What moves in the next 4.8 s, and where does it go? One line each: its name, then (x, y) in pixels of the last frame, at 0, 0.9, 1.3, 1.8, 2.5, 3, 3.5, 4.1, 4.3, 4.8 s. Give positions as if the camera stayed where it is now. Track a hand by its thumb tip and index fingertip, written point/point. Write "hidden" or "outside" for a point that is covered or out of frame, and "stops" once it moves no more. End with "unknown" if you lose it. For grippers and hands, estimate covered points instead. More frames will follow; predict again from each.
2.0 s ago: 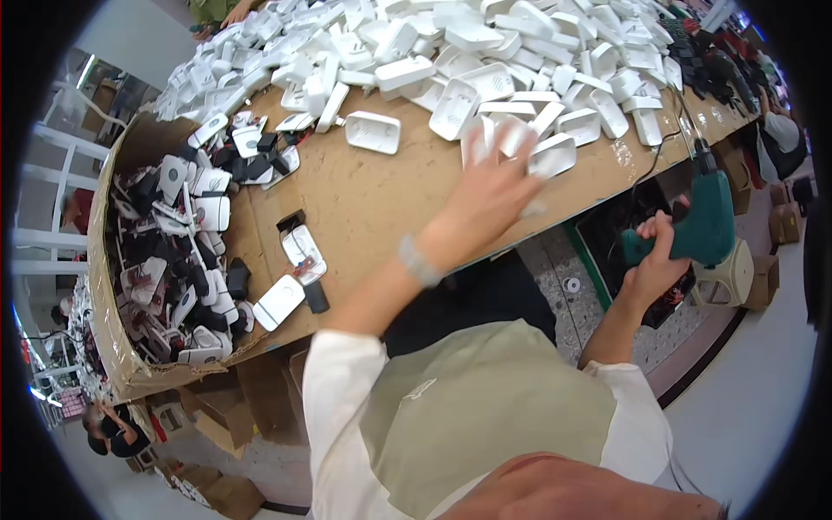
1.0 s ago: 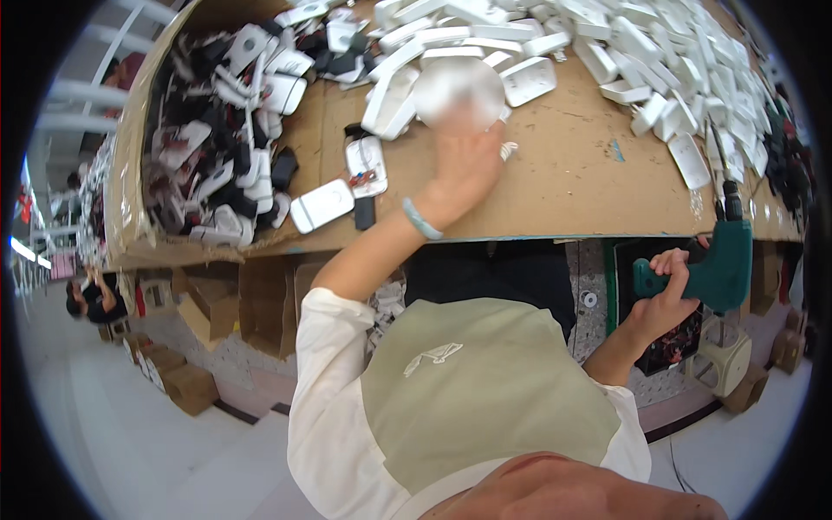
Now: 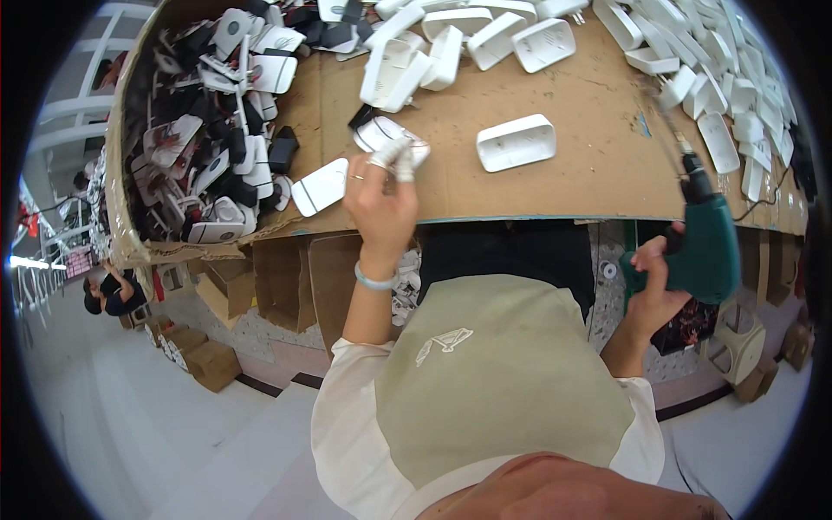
green soldering gun: (709, 244) (582, 229) (579, 227) (576, 229) (610, 240) (604, 245) (578, 230) (577, 228) (577, 228) (606, 239)
white cover with wired black battery: (390, 140) (422, 182) (422, 182) (422, 183) (428, 176) (436, 175) (427, 179) stops
left hand: (403, 154)/(400, 142) (491, 169)/(481, 161) (489, 168)/(482, 160) (489, 168)/(482, 161) (489, 169)/(481, 166) (492, 174)/(485, 167) (490, 172)/(482, 166) (487, 171)/(486, 152) (489, 170)/(486, 154) (491, 171)/(484, 163)
right hand: (650, 247)/(673, 218) (574, 252)/(579, 231) (573, 248)/(579, 228) (573, 252)/(580, 228) (591, 260)/(597, 250) (587, 263)/(595, 246) (574, 253)/(579, 228) (576, 252)/(581, 228) (576, 253)/(582, 228) (588, 261)/(594, 248)

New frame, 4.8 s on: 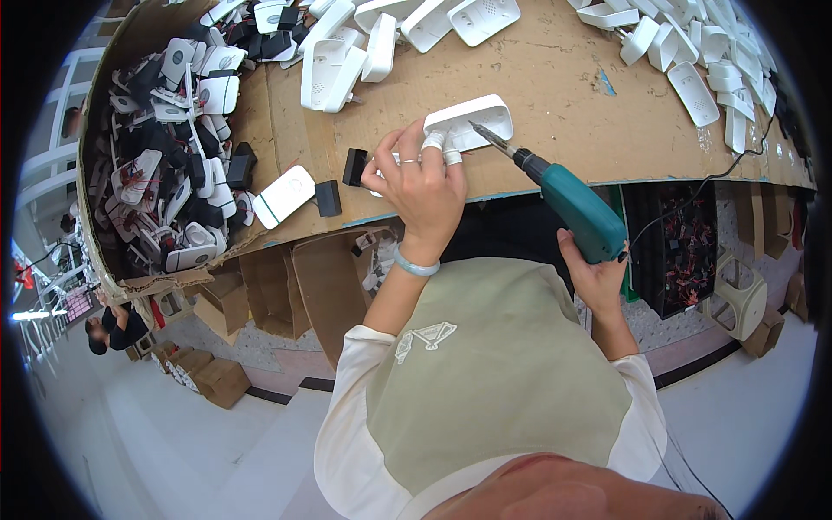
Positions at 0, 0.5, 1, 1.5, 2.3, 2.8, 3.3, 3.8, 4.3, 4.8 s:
green soldering gun: (578, 209) (549, 201) (550, 202) (589, 215) (566, 208) (548, 196) (547, 198) (546, 198) (578, 211) (590, 219)
right hand: (562, 234)/(567, 220) (548, 228)/(550, 206) (549, 227)/(552, 204) (569, 238)/(574, 229) (553, 231)/(559, 214) (544, 222)/(548, 200) (543, 222)/(547, 200) (544, 223)/(548, 201) (560, 236)/(566, 227) (566, 238)/(573, 228)

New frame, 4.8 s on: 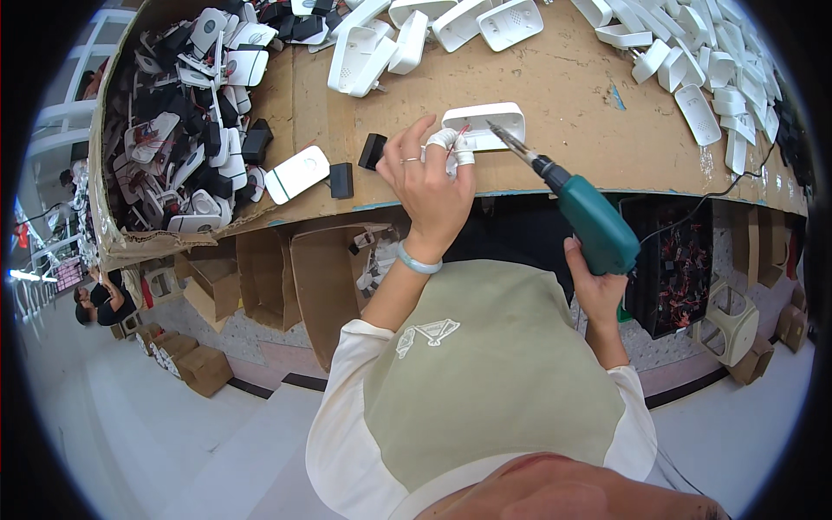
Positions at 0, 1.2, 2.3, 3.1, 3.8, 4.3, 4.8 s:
green soldering gun: (594, 222) (555, 199) (638, 211) (623, 149) (638, 170) (657, 177) (645, 163)
white cover with wired black battery: hidden hidden (395, 161) (355, 281) hidden hidden hidden
white plastic shell: (484, 127) (485, 126) (484, 126) (370, 249) hidden hidden hidden
white plastic shell: (351, 58) (351, 58) (351, 58) (351, 58) (351, 58) (366, 50) (464, 116)
white plastic shell: (373, 68) (373, 68) (373, 68) (373, 68) (373, 68) (395, 58) (326, 95)
left hand: (459, 146)/(449, 138) (456, 143)/(449, 134) (455, 164)/(443, 155) (354, 266)/(358, 262) (371, 223)/(364, 219) (387, 85)/(384, 79) (470, 160)/(459, 159)
right hand: (570, 239)/(578, 231) (548, 221)/(553, 202) (598, 226)/(614, 210) (587, 171)/(591, 158) (598, 188)/(613, 170) (618, 195)/(629, 175) (611, 182)/(606, 196)

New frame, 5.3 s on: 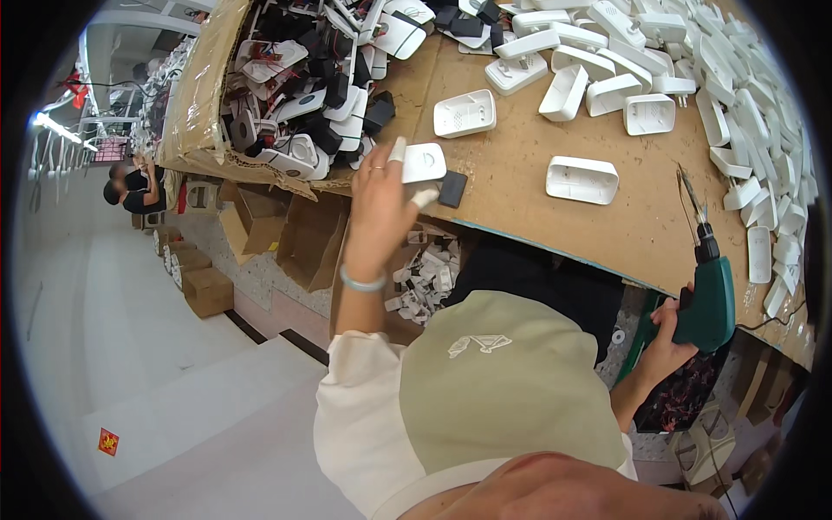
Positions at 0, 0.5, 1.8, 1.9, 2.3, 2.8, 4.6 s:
green soldering gun: (710, 300) (695, 292) (665, 273) (669, 276) (660, 275) (671, 284) (720, 243)
white cover with wired black battery: (421, 162) (438, 136) (427, 143) (428, 143) (436, 162) (452, 180) (472, 183)
left hand: (426, 189)/(400, 141) (432, 144)/(431, 136) (433, 167)/(432, 150) (429, 165)/(429, 144) (430, 158)/(428, 143) (453, 163)/(447, 148) (535, 208)/(527, 178)
right hand: (671, 299)/(689, 283) (656, 297)/(677, 279) (640, 294)/(651, 280) (643, 295)/(656, 281) (633, 296)/(646, 281) (643, 302)/(657, 287) (704, 266)/(701, 267)

